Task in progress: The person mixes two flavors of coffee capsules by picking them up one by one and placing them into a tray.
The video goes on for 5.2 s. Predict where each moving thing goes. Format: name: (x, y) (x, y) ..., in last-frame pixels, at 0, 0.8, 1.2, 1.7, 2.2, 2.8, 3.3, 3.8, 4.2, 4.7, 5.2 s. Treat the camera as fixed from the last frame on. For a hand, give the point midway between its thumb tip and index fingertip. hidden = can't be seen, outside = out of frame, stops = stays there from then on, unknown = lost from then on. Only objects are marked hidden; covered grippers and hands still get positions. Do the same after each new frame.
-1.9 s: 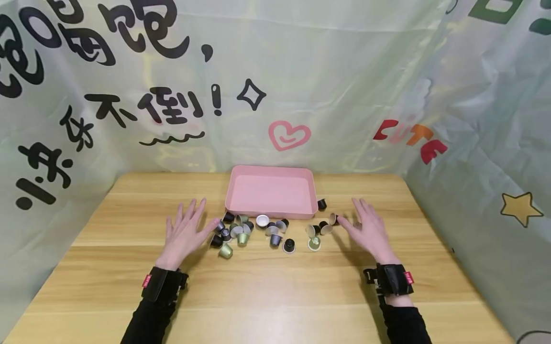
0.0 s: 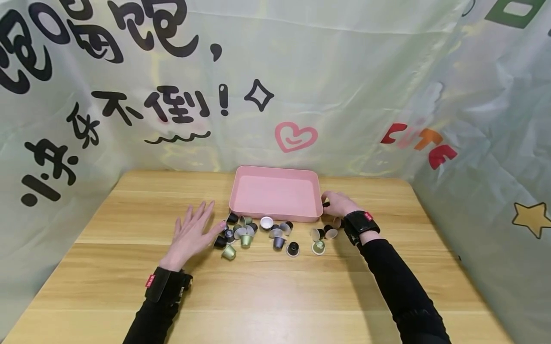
black coffee capsule: (326, 204) (327, 191) (308, 189) (287, 194) (288, 199) (288, 203) stops
blue-gray coffee capsule: (224, 227) (224, 227) (224, 227) (224, 227) (224, 227) (224, 227) (224, 227) (224, 227) (221, 233) (217, 232) (213, 223)
left hand: (221, 213) (224, 214) (238, 225) (237, 231) (234, 232) (232, 232) (231, 229) (229, 229) (229, 231) (225, 230) (223, 224)
right hand: (326, 207) (327, 191) (309, 192) (288, 196) (292, 202) (292, 199) (301, 199) (312, 209) stops

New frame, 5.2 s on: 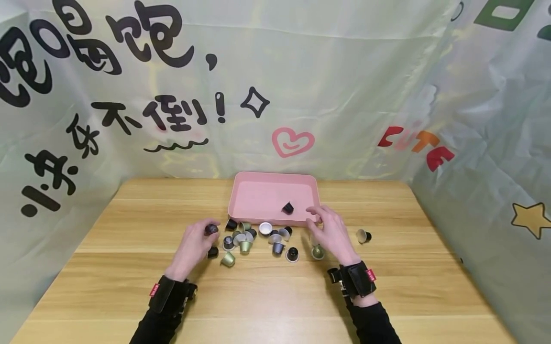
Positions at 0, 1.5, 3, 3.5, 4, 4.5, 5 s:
blue-gray coffee capsule: (211, 229) (240, 205) (250, 213) (251, 213) (278, 216) stops
left hand: (222, 230) (252, 207) (257, 216) (257, 214) (253, 211) (239, 208) (227, 219)
right hand: (311, 217) (310, 218) (309, 219) (309, 219) (310, 219) (317, 215) (330, 213)

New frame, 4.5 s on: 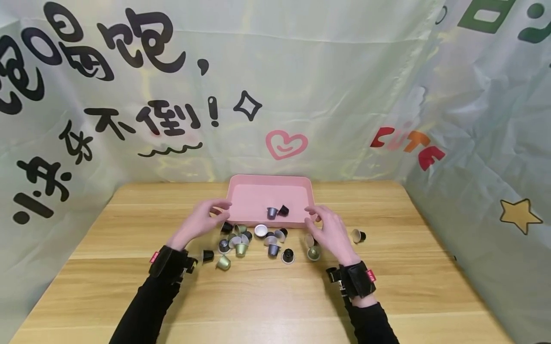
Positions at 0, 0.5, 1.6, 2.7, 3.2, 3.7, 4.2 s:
left hand: (234, 210) (222, 221) (225, 230) stops
right hand: (310, 215) (324, 213) (337, 225) (335, 236) (336, 237) (336, 228) (332, 222)

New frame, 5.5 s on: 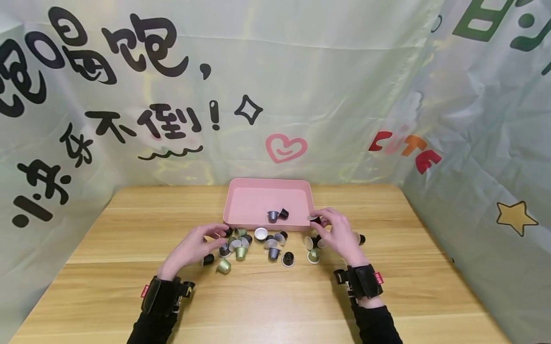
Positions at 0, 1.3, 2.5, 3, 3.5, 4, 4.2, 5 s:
black coffee capsule: (314, 219) (291, 209) stops
black coffee capsule: (359, 239) (359, 239) (359, 239) (359, 239) (356, 240) (356, 241) (356, 237) (347, 227)
right hand: (316, 220) (319, 214) (349, 228) (354, 235) (355, 237) (359, 240) (360, 236) (349, 227)

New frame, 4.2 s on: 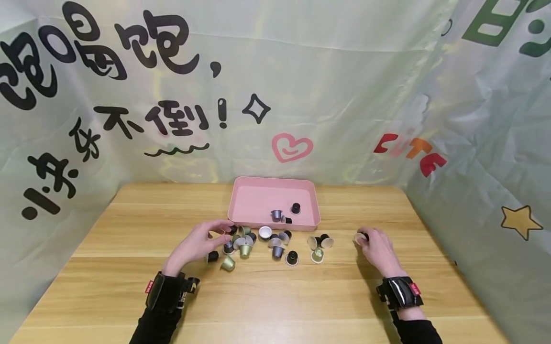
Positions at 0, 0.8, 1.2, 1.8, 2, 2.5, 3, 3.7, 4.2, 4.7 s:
black coffee capsule: (361, 238) (352, 228) (341, 231) (331, 228) (329, 227) (324, 225) (323, 228) (317, 223) (313, 220) (308, 215)
left hand: (234, 232) (234, 233) (235, 233) (236, 234) (236, 234) (239, 236) (248, 242) stops
right hand: (364, 237) (353, 227) (339, 232) (329, 228) (327, 228) (320, 227) (318, 232) (311, 229) (307, 225) (303, 219)

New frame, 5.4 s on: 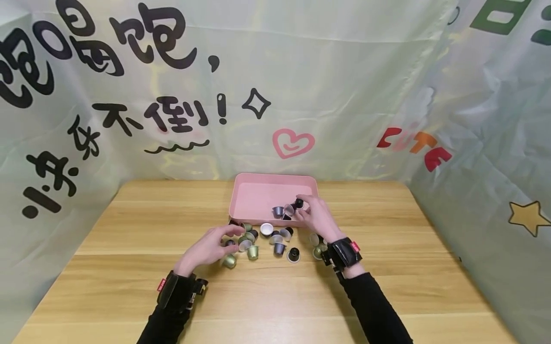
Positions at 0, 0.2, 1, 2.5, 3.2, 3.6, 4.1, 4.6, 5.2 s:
black coffee capsule: hidden hidden hidden (211, 250) (211, 244) (211, 236) (211, 231) (215, 230) (222, 235)
left hand: (245, 241) (245, 241) (237, 238) (220, 253) (222, 245) (224, 238) (225, 233) (229, 232) (237, 238)
right hand: (303, 205) (310, 211) (314, 217) (313, 220) (310, 222) (310, 222) (309, 223) (306, 226) (302, 233)

